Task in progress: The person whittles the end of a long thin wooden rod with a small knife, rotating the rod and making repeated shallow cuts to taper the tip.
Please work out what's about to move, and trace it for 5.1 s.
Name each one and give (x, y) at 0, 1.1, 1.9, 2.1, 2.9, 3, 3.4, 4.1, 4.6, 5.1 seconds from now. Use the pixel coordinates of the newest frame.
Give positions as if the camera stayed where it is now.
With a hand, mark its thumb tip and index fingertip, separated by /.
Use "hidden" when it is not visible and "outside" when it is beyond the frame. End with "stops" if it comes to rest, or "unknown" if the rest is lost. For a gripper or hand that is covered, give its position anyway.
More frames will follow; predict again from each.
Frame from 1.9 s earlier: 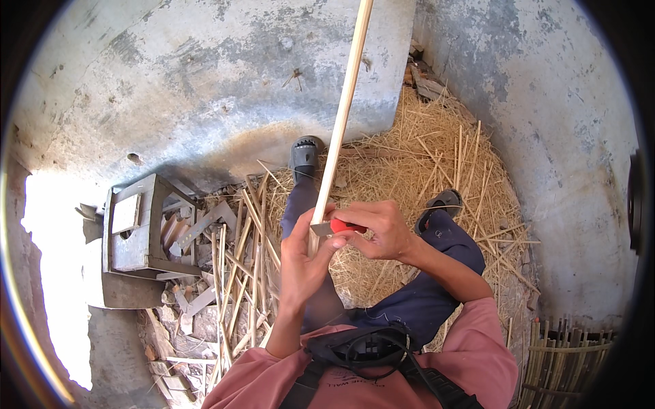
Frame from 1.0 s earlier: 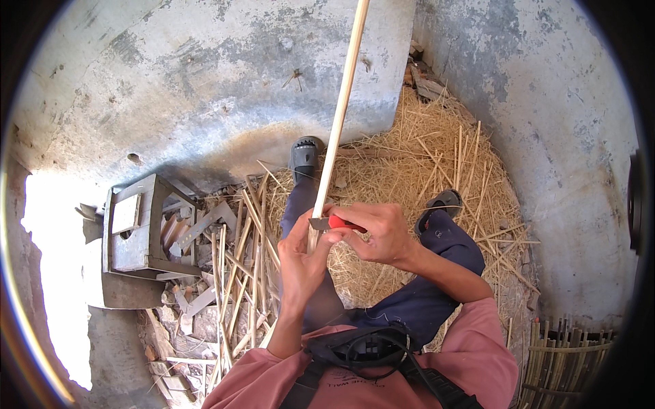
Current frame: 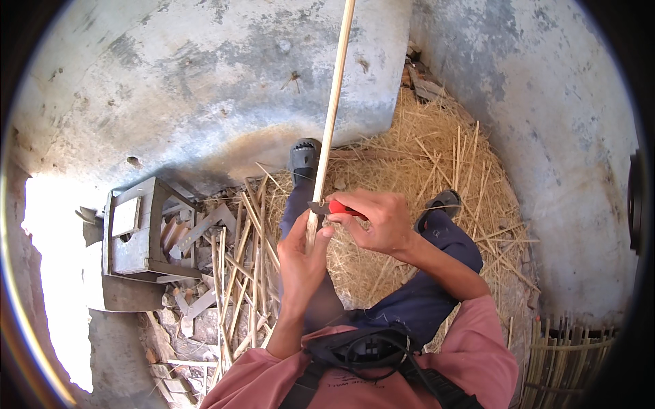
long thin bamboo rod: (327, 138) (343, 153) (359, 184) (358, 189) (363, 209) (365, 210) (348, 194) (365, 200) stops
red utility knife: (339, 208) (360, 178) (402, 127) (404, 122) (426, 118) (427, 119) (404, 136) (439, 109) (442, 106) (444, 112)
left hand: (329, 227)/(320, 208) (334, 250)/(325, 234) (335, 278)/(327, 261) (333, 285)/(325, 268) (323, 302)/(319, 284) (324, 300)/(319, 282) (325, 282)/(314, 265) (325, 287)/(315, 269) (311, 284)/(312, 275) (305, 285)/(320, 284)
right hand: (338, 216)/(334, 200) (353, 186)/(356, 172) (394, 130)/(395, 124) (396, 124)/(397, 120) (429, 100)/(411, 110) (435, 101)/(417, 111) (399, 136)/(393, 137) (422, 110)/(423, 104) (425, 110)/(424, 113) (424, 110)/(416, 110)

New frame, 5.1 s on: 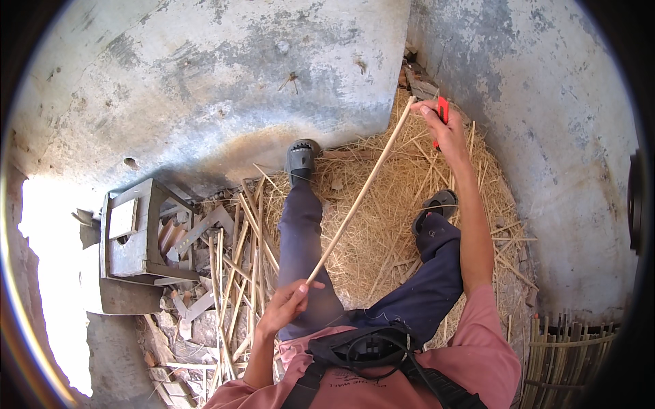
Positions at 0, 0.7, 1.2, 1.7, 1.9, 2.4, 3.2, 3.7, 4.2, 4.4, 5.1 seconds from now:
long thin bamboo rod: (362, 195) (316, 165) (325, 146) (326, 146) (327, 146) (325, 146) (320, 145) stops
red utility knife: (442, 112) (423, 111) (334, 229) (333, 234) (332, 234) (331, 233) (329, 225) stops
left hand: (305, 285)/(320, 284) (302, 260)/(290, 244) (342, 252)/(301, 224) (338, 245)/(302, 224) (337, 244)/(301, 225) (334, 242)/(302, 232) (330, 237)/(300, 231) (334, 239)/(304, 232) (329, 235)/(306, 234) (328, 234)/(305, 235) (332, 237)/(306, 229)
right hand: (423, 110)/(414, 110) (421, 116)/(411, 117) (331, 243)/(332, 222) (330, 246)/(329, 225) (330, 246)/(328, 225) (330, 241)/(331, 223) (329, 233)/(330, 219) (327, 241)/(327, 222) stops

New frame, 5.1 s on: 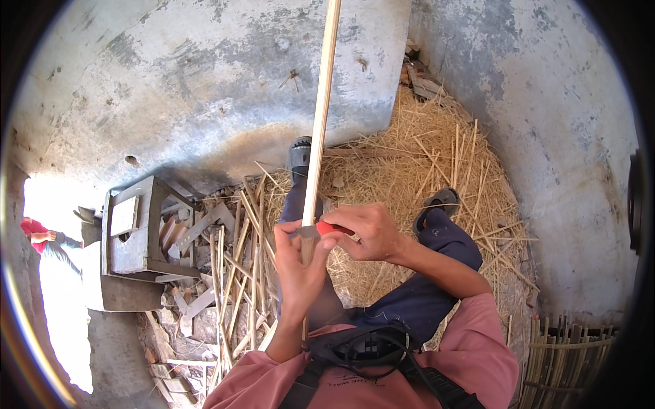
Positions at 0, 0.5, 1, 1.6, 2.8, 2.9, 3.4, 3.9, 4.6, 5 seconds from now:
long thin bamboo rod: (317, 143) (320, 143) (320, 143) (322, 143) (325, 142) (325, 142) (324, 143) (341, 156) (354, 189) (351, 197)
red utility knife: (325, 228) (325, 229) (326, 224) (330, 210) (331, 206) (331, 206) (332, 201) (374, 137) (403, 106) (406, 101)
left hand: (331, 235)/(305, 227) (329, 236)/(306, 232) (323, 230)/(306, 229) (319, 233)/(311, 234) (313, 233)/(310, 236) (313, 233)/(310, 236) (313, 238)/(309, 236) (321, 255)/(316, 256) (325, 280)/(317, 278) (318, 289)/(310, 286)
right hand: (325, 237)/(324, 221) (322, 240)/(326, 222) (324, 233)/(328, 218) (327, 219)/(334, 204) unknown

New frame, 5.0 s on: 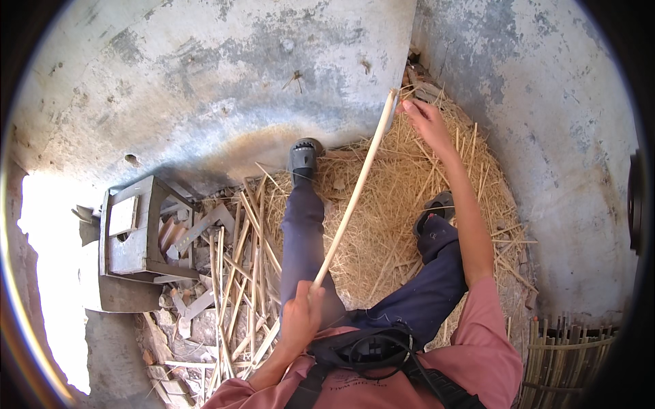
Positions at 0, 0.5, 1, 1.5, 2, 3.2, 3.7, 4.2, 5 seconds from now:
long thin bamboo rod: (354, 199) (293, 224) (256, 181) (387, 95) (423, 102) (411, 116) (369, 114) (363, 119) (371, 99)
red utility knife: (408, 104) (423, 126) (367, 170) (402, 147) (423, 144) (421, 154) (384, 175) (369, 199) (453, 139)
left hand: (321, 291)/(313, 288) (273, 260)/(261, 261) (250, 189)/(245, 173) (349, 182)/(326, 159) (370, 206)/(367, 203) (353, 212)/(350, 176) (301, 135)/(298, 130) (358, 90)/(362, 85) (374, 115)/(366, 96)
right hand: (405, 102)/(399, 110) (402, 133)/(403, 126) (356, 183)/(356, 170) (382, 142)/(375, 147) (412, 126)/(397, 131) (403, 141)/(391, 145) (362, 177)/(357, 179) (348, 207)/(345, 204) (454, 143)/(435, 139)

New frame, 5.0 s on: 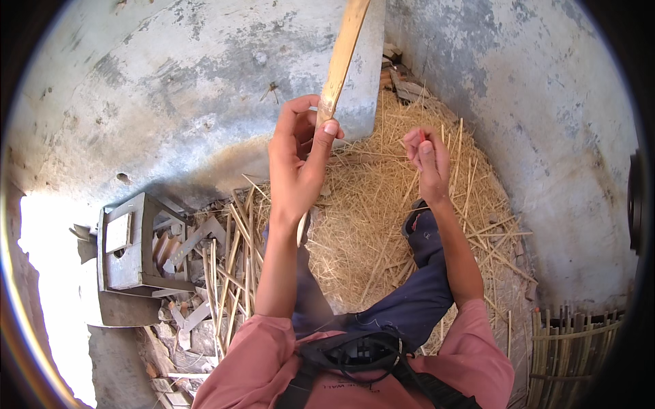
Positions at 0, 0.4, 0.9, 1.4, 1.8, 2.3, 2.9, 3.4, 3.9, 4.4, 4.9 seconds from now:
long thin bamboo rod: (327, 105) (340, 118) (372, 123) (372, 123) (365, 124) (354, 124) (347, 131) (343, 131) (345, 149) (340, 151) (347, 198)
red utility knife: (423, 136) (433, 152) (363, 191) (357, 199) (350, 201) (345, 197) (344, 193) (342, 189) (363, 162) (356, 163) (424, 115)
left hand: (330, 121)/(323, 103) (337, 156)/(324, 126) (365, 208)/(348, 199) (359, 212)/(340, 202) (351, 212)/(339, 203) (345, 205)/(329, 205) (341, 202)/(328, 204) (338, 206)/(321, 216) (323, 223)/(319, 233) (320, 227)/(316, 236) (322, 257)/(314, 263)
right hand: (422, 141)/(405, 138) (428, 155)/(418, 138) (352, 201)/(360, 186) (348, 209)/(355, 193) (343, 209)/(348, 194) (337, 208)/(344, 190) (336, 205)/(344, 186) (335, 197)/(343, 183) (354, 170)/(362, 158) (349, 171)/(356, 160) (416, 111)/(420, 109)

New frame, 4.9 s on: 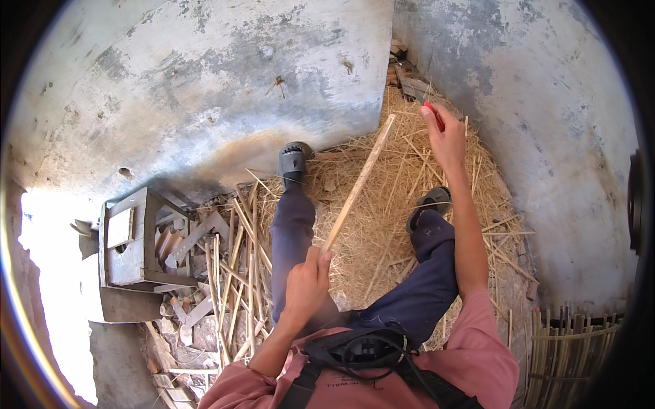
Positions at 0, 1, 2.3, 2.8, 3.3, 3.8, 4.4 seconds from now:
long thin bamboo rod: (354, 194) (322, 170) (322, 165) (327, 181) (337, 213) (316, 195) (303, 197)
red utility knife: (432, 112) (329, 217) (324, 209) (343, 169) (422, 113) (382, 188) (363, 172)
left hand: (328, 254)/(320, 260) (328, 238)/(321, 225) (322, 218)/(315, 222) (323, 235)/(318, 241) (320, 273)/(316, 281) (302, 245)/(311, 263) (295, 237)/(304, 247)
right hand: (424, 108)/(427, 106) (328, 228)/(329, 213) (325, 216)/(329, 206) (340, 178)/(344, 166) (412, 111)/(412, 113) (367, 197)/(379, 202) (355, 179)/(358, 175)

